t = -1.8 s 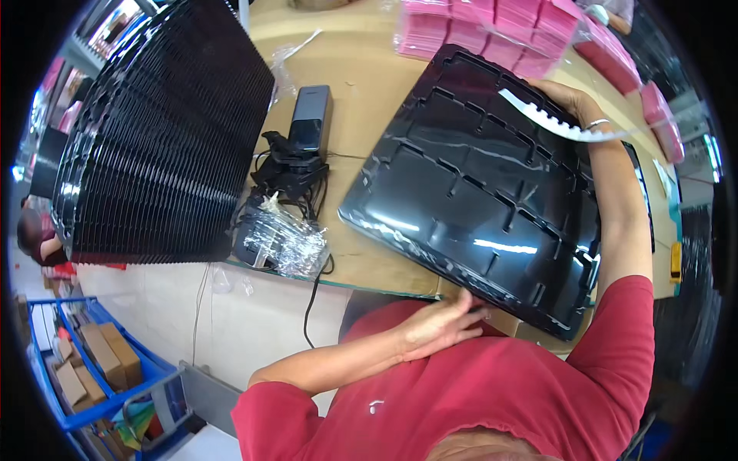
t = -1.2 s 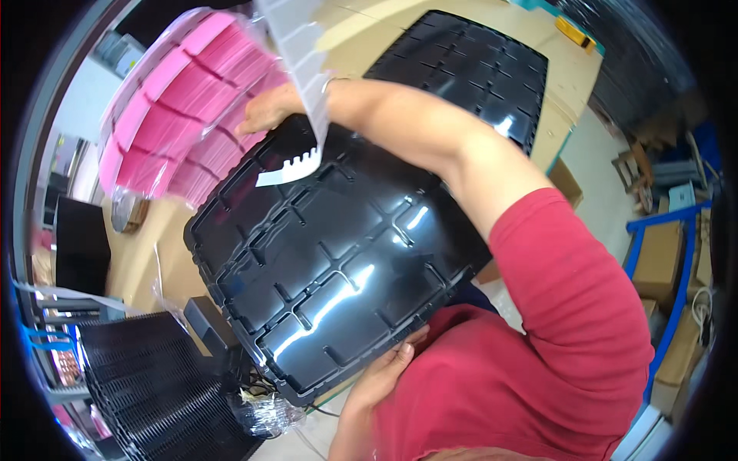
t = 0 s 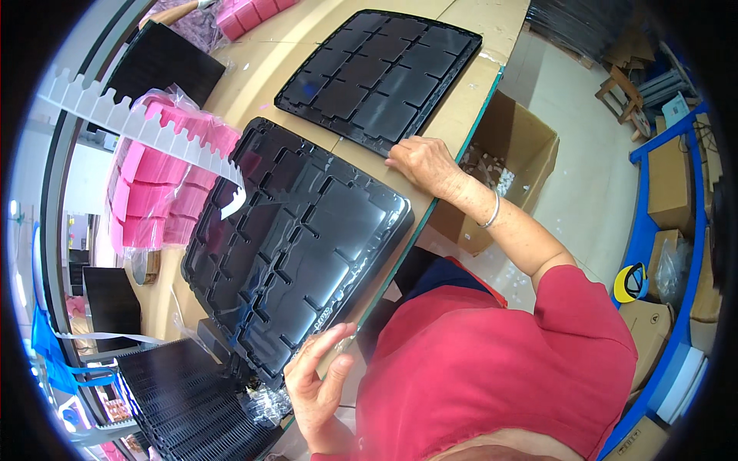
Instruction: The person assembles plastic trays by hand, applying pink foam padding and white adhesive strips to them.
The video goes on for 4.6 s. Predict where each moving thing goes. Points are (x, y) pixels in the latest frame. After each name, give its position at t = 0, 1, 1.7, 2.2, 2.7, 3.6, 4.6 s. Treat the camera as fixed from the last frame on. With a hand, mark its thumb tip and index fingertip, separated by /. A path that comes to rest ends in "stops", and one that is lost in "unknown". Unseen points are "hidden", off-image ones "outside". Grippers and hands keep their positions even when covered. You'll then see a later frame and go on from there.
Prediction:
long white notched adhesive strip: (156, 133) (156, 133) (156, 133) (238, 120) (293, 119) (338, 98) (411, 95)
left hand: (355, 356)/(338, 325) (492, 53)/(450, 31) (245, 353)/(217, 332) (327, 133)/(254, 124) (336, 124)/(322, 114) (362, 106)/(353, 101) (466, 166)/(457, 152)
right hand: (387, 163)/(401, 160) (460, 168)/(456, 163) (324, 95)/(312, 83) (273, 112)/(267, 109) (338, 100)/(328, 92) (399, 122)/(392, 121) (474, 157)/(477, 153)

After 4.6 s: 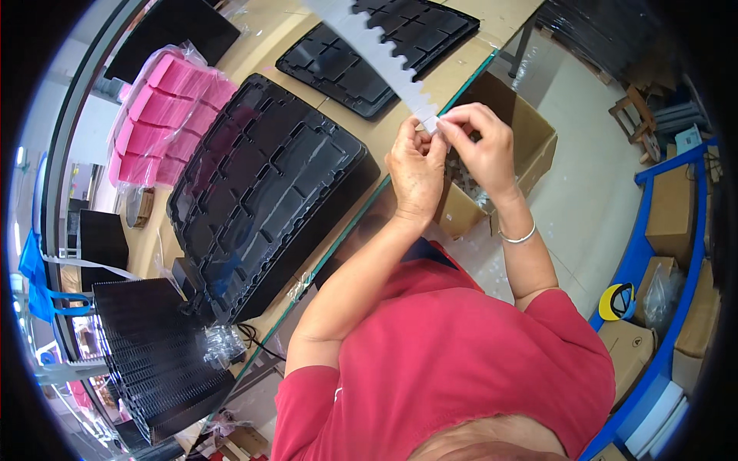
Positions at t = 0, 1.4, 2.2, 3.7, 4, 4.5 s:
black plastic tray: (254, 184) (254, 198) (254, 198) (247, 197) stops
long white notched adhesive strip: (381, 55) (198, 37) stops
left hand: (438, 132)/(430, 118) (246, 338)/(223, 332) (253, 341)/(232, 328) (245, 329)/(224, 322) (245, 332)/(225, 323) (237, 329)/(220, 319)
right hand: (446, 123)/(449, 119) (254, 85)/(254, 81) (259, 94)/(260, 91) (250, 96)/(253, 90) (250, 93)/(253, 88) (234, 99)/(238, 95)

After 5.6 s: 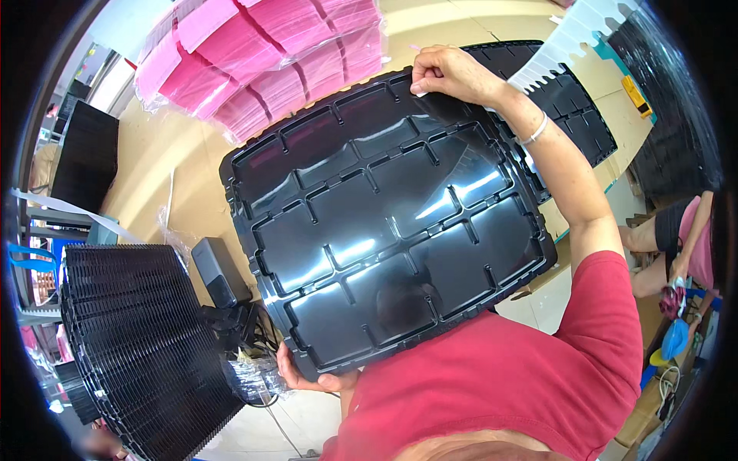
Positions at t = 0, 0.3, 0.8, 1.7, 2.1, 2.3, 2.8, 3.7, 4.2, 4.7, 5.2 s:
long white notched adhesive strip: (565, 40) (565, 40) (565, 40) (565, 40) (565, 40) (565, 40) (558, 155) (628, 284) (628, 315) (627, 305) (669, 259)
small white adhesive tab: (419, 93) (416, 89) (421, 91) (553, 227) hidden hidden hidden hidden hidden hidden hidden
left hand: (318, 377)/(276, 352) (318, 381)/(275, 354) (319, 375)/(281, 347) (311, 370)/(270, 345) (297, 394)/(253, 387) (363, 384)/(335, 381) (538, 223)/(480, 152) (572, 261)/(560, 227) (576, 270)/(571, 265) (577, 274)/(571, 271) (578, 273)/(575, 267)
right hand: (415, 89)/(420, 81) (417, 93)/(423, 82) (417, 83)/(420, 79) (557, 208)/(558, 208) (587, 216)/(583, 203) (557, 175)/(548, 141) (512, 152)/(504, 147) (582, 232)/(564, 234) (582, 274)/(589, 262) (583, 268)/(588, 264) (547, 253)/(552, 248)

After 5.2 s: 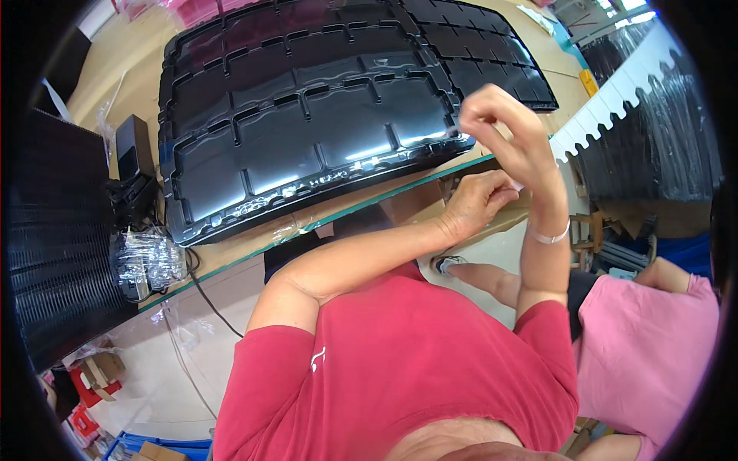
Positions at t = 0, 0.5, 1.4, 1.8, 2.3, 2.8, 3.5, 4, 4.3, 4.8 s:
long white notched adhesive strip: (611, 98) (609, 70) (528, 112) (519, 123) (523, 124) (536, 132) (568, 146) (560, 118) (629, 99) (656, 113)
small white adhesive tab: (464, 130) (426, 122) (595, 190) hidden hidden hidden hidden hidden hidden hidden
small white adhesive tab: hidden hidden hidden hidden hidden hidden hidden (489, 194) (395, 43) (216, 31)
left hand: (511, 192)/(507, 187) (517, 190)/(509, 186) (508, 184)/(505, 179) (503, 179)/(502, 177) (503, 174)/(505, 178) (505, 184)/(503, 173) (506, 193)/(505, 183) (492, 198)/(496, 185) (507, 206)/(503, 195) (506, 207)/(512, 189)
right hand: (467, 129)/(472, 122) (431, 111)/(435, 105) (599, 190)/(596, 188) (512, 200)/(517, 188) (531, 188)/(529, 175) (521, 184)/(525, 176) (512, 196)/(524, 199) (489, 204)/(501, 205) (413, 46)/(415, 46) (218, 22)/(217, 14)

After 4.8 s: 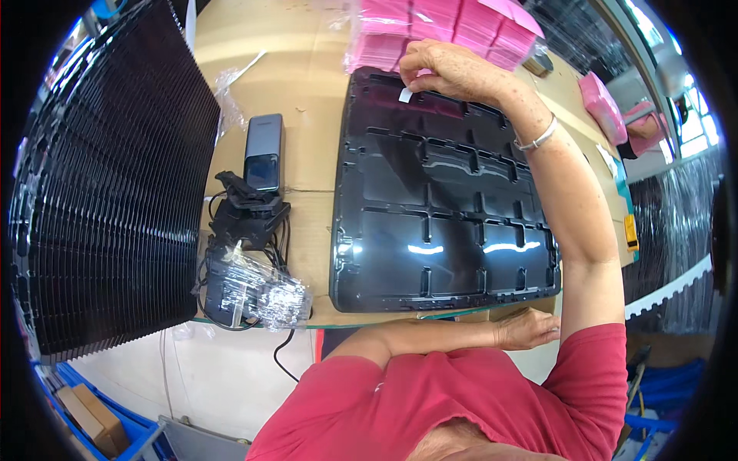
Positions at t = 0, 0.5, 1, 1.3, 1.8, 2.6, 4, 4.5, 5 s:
long white notched adhesive strip: (671, 288) (656, 251) (663, 249) (668, 251) (674, 269) (599, 299) (626, 308) (603, 292) (599, 287)
small white adhesive tab: (406, 95) (393, 95) (390, 91) (393, 97) (389, 93) (579, 340) hidden hidden hidden
left hand: (552, 335)/(560, 323) (561, 329)/(561, 320) (551, 332)/(566, 321) (551, 331)/(566, 322) (551, 324)/(561, 314) (548, 313)/(548, 298) (541, 348)/(552, 264) (348, 227)/(245, 214) (341, 234)/(253, 235)
right hand: (414, 88)/(414, 77) (397, 79)/(398, 78) (388, 99)/(392, 89) (388, 93)/(391, 89) (390, 76)/(396, 72) (581, 341)/(583, 337) (578, 313)/(578, 307) (573, 289)/(571, 283) (569, 284)/(567, 279)

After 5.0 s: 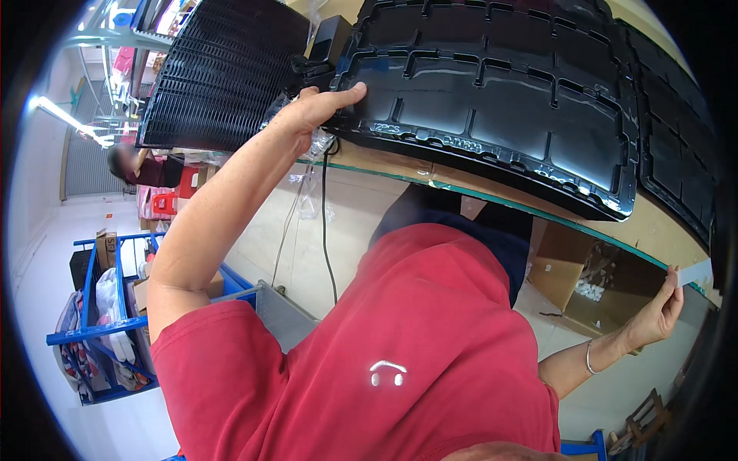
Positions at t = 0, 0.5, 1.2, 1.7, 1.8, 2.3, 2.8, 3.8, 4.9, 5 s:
long white notched adhesive strip: (695, 273) (695, 287) (694, 295) (698, 291) (698, 291) outside stops
left hand: (366, 90)/(322, 100) (365, 89)/(312, 102) (357, 86)/(324, 92) (351, 85)/(300, 95) (358, 89)/(305, 95) (368, 93)/(315, 95) (375, 89)/(330, 87) (386, 87)/(348, 86) (327, 85)/(321, 69) (337, 91)/(328, 72)
right hand: (671, 275)/(673, 269) (670, 284)/(672, 277) (664, 291)/(664, 286) (663, 289)/(663, 284) (664, 289)/(664, 284) (659, 359)/(670, 372) (463, 103)/(430, 88) (400, 83)/(389, 81) (406, 82)/(391, 83) (404, 88)/(393, 85)

